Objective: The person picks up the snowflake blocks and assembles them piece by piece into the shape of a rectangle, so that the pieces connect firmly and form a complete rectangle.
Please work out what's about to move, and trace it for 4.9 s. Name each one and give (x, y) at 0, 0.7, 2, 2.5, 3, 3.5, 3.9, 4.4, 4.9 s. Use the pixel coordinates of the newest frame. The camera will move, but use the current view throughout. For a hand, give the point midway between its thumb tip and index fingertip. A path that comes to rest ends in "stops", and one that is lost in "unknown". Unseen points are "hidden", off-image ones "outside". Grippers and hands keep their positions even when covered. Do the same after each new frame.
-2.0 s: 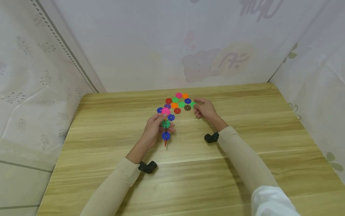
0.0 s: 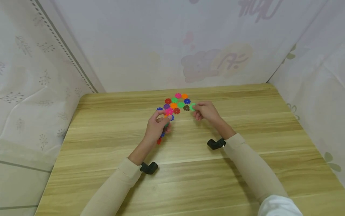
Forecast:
multicolored snowflake block chain: (166, 127) (168, 123) (170, 121) (170, 120) (165, 121) (166, 120) (166, 122) (167, 124) (169, 125)
pink snowflake block: (169, 112) (172, 113) (175, 115) (175, 115) (165, 107) (162, 108) (161, 110) (162, 112) (164, 112)
light green snowflake block: (192, 107) (183, 108) (179, 109) (179, 109) (167, 100) (160, 101) (159, 103) (160, 106) (162, 106)
left hand: (166, 115) (169, 117) (172, 118) (173, 116) (164, 110) (162, 109) (161, 110) (162, 113) (164, 114)
right hand: (189, 108) (180, 110) (176, 112) (176, 113) (173, 110) (180, 108) (185, 106) stops

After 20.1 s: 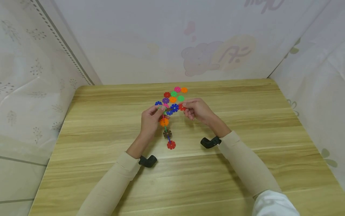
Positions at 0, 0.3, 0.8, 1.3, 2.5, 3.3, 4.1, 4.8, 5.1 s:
multicolored snowflake block chain: hidden (165, 127) (165, 127) (166, 127) (170, 133) (169, 135) (170, 135) (169, 134) (168, 133)
pink snowflake block: hidden (163, 117) (163, 116) (163, 117) (165, 130) (165, 132) (165, 132) (164, 130) (163, 130)
light green snowflake block: hidden (165, 111) (165, 111) (164, 111) (163, 126) (161, 128) (162, 128) (162, 126) (161, 125)
brown snowflake block: hidden (169, 110) (169, 110) (168, 111) (165, 123) stops
blue snowflake block: hidden (175, 108) (175, 109) (174, 108) (169, 118) stops
red snowflake block: hidden (182, 107) (182, 109) (181, 108) (172, 112) stops

